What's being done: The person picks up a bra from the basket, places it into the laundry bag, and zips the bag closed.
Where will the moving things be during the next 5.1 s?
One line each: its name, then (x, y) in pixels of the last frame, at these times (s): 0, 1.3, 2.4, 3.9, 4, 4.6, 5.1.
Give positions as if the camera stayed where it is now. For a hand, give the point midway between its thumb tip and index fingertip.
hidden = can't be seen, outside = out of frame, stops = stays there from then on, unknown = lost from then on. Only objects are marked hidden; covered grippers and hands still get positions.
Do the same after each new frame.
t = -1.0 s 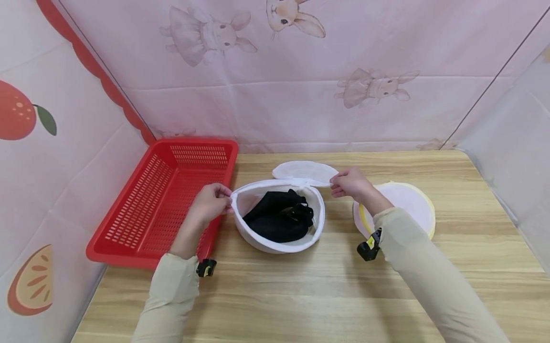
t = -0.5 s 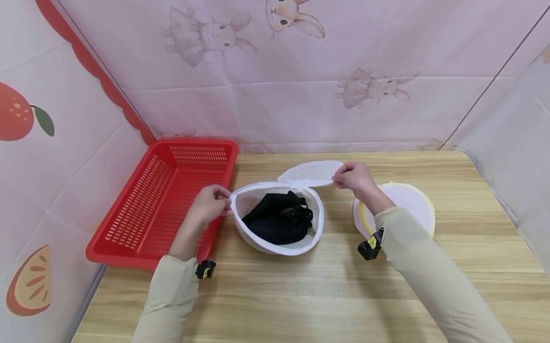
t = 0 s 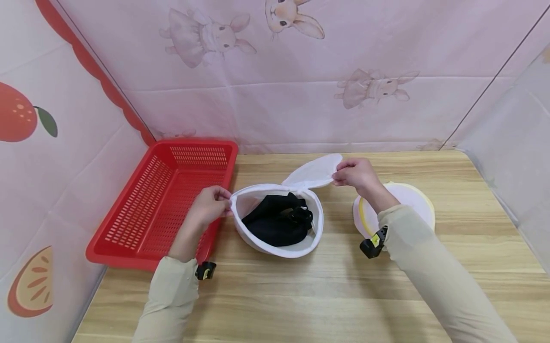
left hand: (228, 200) (229, 199) (230, 199) (239, 207) (239, 207) (239, 211) (240, 212)
right hand: (330, 174) (324, 165) (326, 197) (313, 193) (312, 189) (306, 192) (310, 195)

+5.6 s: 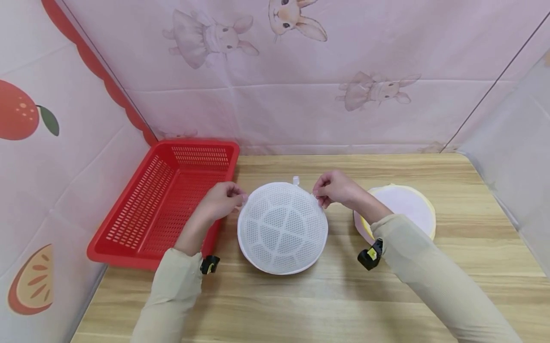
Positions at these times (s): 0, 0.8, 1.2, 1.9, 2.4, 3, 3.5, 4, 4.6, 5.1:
white mesh laundry bag: (283, 229) (282, 230) (282, 231) (281, 229) (285, 226) (293, 226) (295, 225) (294, 224) (290, 220) (297, 219)
left hand: (243, 196) (262, 194) (260, 195) (255, 193) (262, 188) (273, 187) (274, 187) (271, 185) (262, 184) (269, 177)
right hand: (310, 194) (310, 193) (311, 191) (318, 196) (319, 191) (318, 184) (321, 183) (324, 187) (327, 187) (328, 180)

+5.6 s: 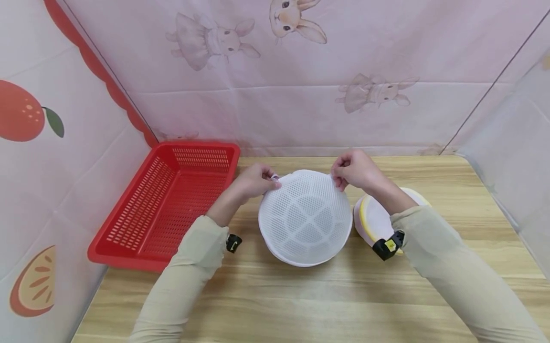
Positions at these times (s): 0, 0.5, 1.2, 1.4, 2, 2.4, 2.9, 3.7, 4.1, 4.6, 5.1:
left hand: (275, 183) (274, 183) (260, 184) (260, 186) (257, 170) (270, 173) (271, 179) (270, 187) (270, 186) (264, 182) (262, 185)
right hand: (328, 173) (330, 174) (336, 184) (335, 184) (335, 183) (334, 184) (334, 183) (332, 178) (333, 178) (338, 184) (339, 179)

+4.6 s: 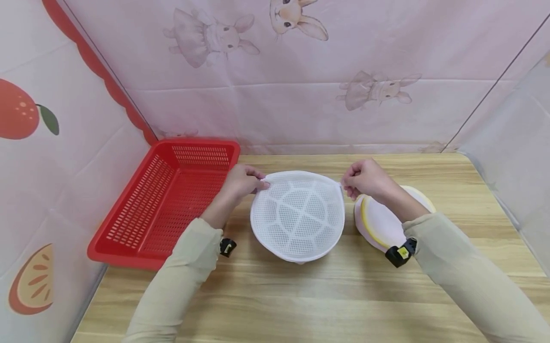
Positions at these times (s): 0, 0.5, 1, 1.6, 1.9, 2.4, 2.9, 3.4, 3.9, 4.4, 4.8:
white mesh laundry bag: (297, 216) (300, 213) (309, 210) (311, 212) (315, 215) (316, 219) (314, 219) (312, 219) (313, 217) (316, 219) (321, 220)
left hand: (264, 181) (262, 184) (268, 185) (276, 180) (278, 186) (276, 190) (272, 189) (268, 190) (271, 189) (279, 186) (287, 187)
right hand: (339, 183) (340, 178) (334, 165) (331, 166) (330, 166) (330, 168) (337, 170) (342, 177) (339, 175) (334, 169) (325, 167)

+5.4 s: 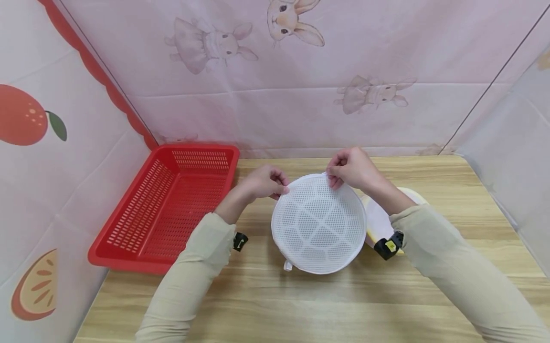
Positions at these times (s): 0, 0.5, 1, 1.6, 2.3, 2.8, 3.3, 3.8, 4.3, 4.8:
white mesh laundry bag: (319, 223) (317, 224) (312, 223) (312, 222) (315, 223) (314, 222) (314, 223) (314, 223) (311, 223) (307, 221)
left hand: (284, 190) (281, 188) (273, 189) (273, 188) (284, 186) (285, 185) (284, 186) (283, 185) (279, 184) (271, 186)
right hand: (323, 172) (329, 173) (339, 178) (338, 178) (329, 171) (326, 170) (325, 171) (327, 171) (333, 174) (338, 180)

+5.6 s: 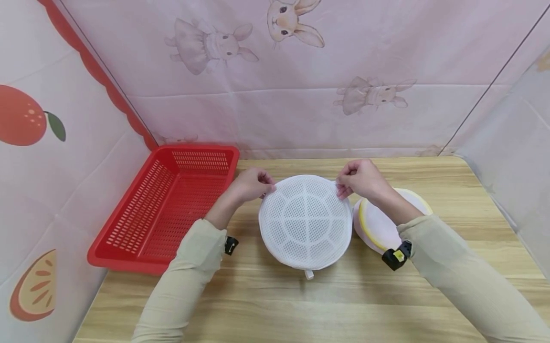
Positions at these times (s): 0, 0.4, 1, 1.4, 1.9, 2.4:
white mesh laundry bag: (305, 222) (307, 224) (315, 223) (316, 223) (307, 214) (304, 209)
left hand: (271, 188) (277, 186) (282, 187) (282, 186) (277, 177) (269, 174)
right hand: (333, 180) (327, 176) (324, 170) (324, 170) (321, 165) (334, 167)

